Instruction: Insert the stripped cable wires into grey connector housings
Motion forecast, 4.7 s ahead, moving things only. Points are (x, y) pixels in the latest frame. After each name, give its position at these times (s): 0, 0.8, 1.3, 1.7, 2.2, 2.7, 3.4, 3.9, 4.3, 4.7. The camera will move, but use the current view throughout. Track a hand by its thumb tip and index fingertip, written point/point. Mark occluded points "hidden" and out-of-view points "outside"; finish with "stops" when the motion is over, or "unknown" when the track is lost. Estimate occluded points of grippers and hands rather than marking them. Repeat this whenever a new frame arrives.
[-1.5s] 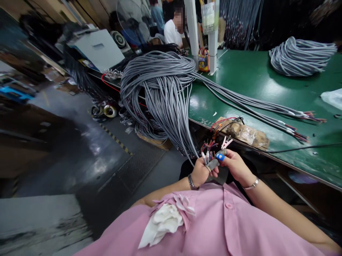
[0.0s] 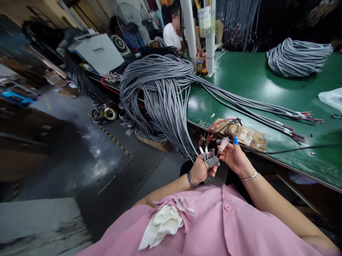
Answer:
grey cables with stripped coloured wires: (205, 154) (208, 154) (200, 157) (207, 155) (209, 164) (214, 170) (189, 161) (202, 162) (206, 167) (200, 163)
left hand: (217, 158)/(216, 163) (218, 154)/(217, 160) (211, 159)/(212, 164) (217, 157)/(219, 163) (218, 171)/(223, 172) (221, 183)/(224, 180) (191, 164)/(200, 162) (212, 164)/(212, 162) (219, 175)/(214, 175) (213, 165)/(211, 169)
right hand: (234, 139)/(222, 145) (230, 139)/(222, 143) (236, 143)/(226, 148) (233, 141)/(221, 147) (222, 166)/(219, 161) (219, 173)/(215, 168) (224, 171)/(221, 166) (219, 163)/(218, 160) (211, 166)/(212, 165) (213, 162)/(213, 161)

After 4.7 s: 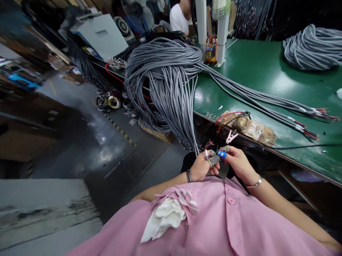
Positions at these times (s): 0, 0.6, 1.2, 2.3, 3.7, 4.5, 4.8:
grey cables with stripped coloured wires: (207, 154) (203, 152) (204, 153) (211, 143) (212, 144) (212, 146) (210, 146)
left hand: (220, 156)/(217, 160) (215, 151)/(214, 156) (216, 154)/(213, 158) (225, 148)/(221, 152) stops
right hand: (220, 154)/(219, 153) (220, 153)/(220, 154) (218, 152)/(218, 153) (238, 132)/(230, 136) (237, 131)/(230, 135) (243, 132)/(229, 137) (238, 134)/(229, 137)

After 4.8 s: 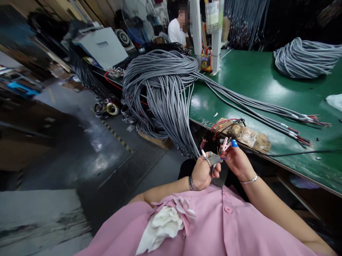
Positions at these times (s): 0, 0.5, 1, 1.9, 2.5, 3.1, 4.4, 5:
grey cables with stripped coloured wires: (205, 154) (206, 153) (204, 156) (206, 154) (204, 157) (212, 163) (206, 157) (204, 153)
left hand: (218, 157)/(216, 162) (219, 156)/(218, 159) (218, 158)/(216, 162) (219, 155)/(218, 160) (219, 159)/(216, 165) (224, 169)/(220, 176) (221, 157)/(218, 162) (217, 152)/(218, 157)
right hand: (233, 142)/(224, 144) (231, 139)/(223, 143) (238, 140)/(225, 144) (231, 139)/(223, 143) (237, 143)/(223, 148) (222, 164)/(220, 163) (237, 139)/(224, 145) (230, 141)/(223, 144)

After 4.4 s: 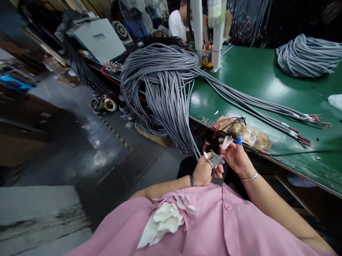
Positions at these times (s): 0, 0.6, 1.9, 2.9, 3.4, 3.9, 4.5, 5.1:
grey cables with stripped coloured wires: (206, 156) (204, 152) (207, 160) (208, 161) (206, 160) (190, 157) (184, 153) (203, 164)
left hand: (221, 156)/(218, 161) (217, 151)/(218, 156) (220, 163)/(218, 170) (221, 164)/(219, 170) (221, 162)/(220, 168) (203, 158)/(203, 162) (194, 152)/(192, 155) (216, 164)/(214, 167)
right hand: (238, 138)/(225, 144) (230, 140)/(224, 143) (222, 159)/(222, 161) (219, 157)/(221, 160) (221, 161)/(221, 162) (236, 172)/(234, 174) (242, 179)/(238, 179) (242, 179)/(238, 180)

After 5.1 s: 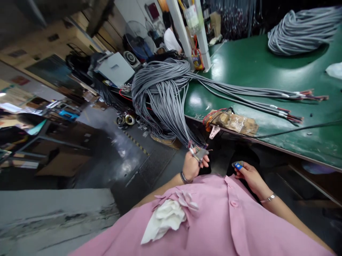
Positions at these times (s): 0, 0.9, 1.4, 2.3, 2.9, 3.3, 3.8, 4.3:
grey cables with stripped coloured wires: (193, 151) (192, 150) (190, 148) (191, 149) (191, 148) (194, 149) (195, 141) (198, 139)
left hand: (203, 150)/(204, 154) (201, 150)/(203, 156) (199, 145)/(201, 150) (201, 146)/(203, 151) (202, 146)/(203, 151) (205, 151)/(204, 158) (205, 142)/(207, 147) (209, 141)/(210, 144)
right hand: (236, 164)/(235, 167) (201, 147)/(202, 149) (206, 147)/(208, 150) (213, 140)/(214, 146) (207, 147)/(210, 150) (210, 147)/(212, 148) (215, 130)/(213, 136) (218, 125)/(212, 131)

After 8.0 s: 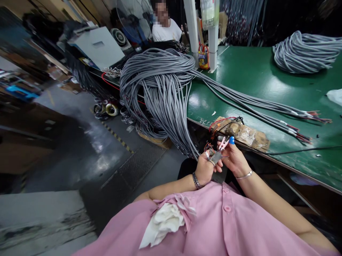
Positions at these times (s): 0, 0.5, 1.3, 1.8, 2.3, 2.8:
grey cables with stripped coloured wires: (208, 154) (204, 155) (208, 156) (204, 160) (210, 161) (210, 164)
left hand: (219, 154)/(219, 158) (217, 155)/(216, 161) (218, 155)/(217, 159) (214, 158)/(214, 162) (220, 165)/(217, 168) (222, 171)/(219, 176)
right hand: (232, 138)/(219, 143) (231, 139)/(222, 144) (228, 138)/(223, 141) (235, 142)/(221, 148) (218, 161)/(216, 159) (217, 160)/(218, 161)

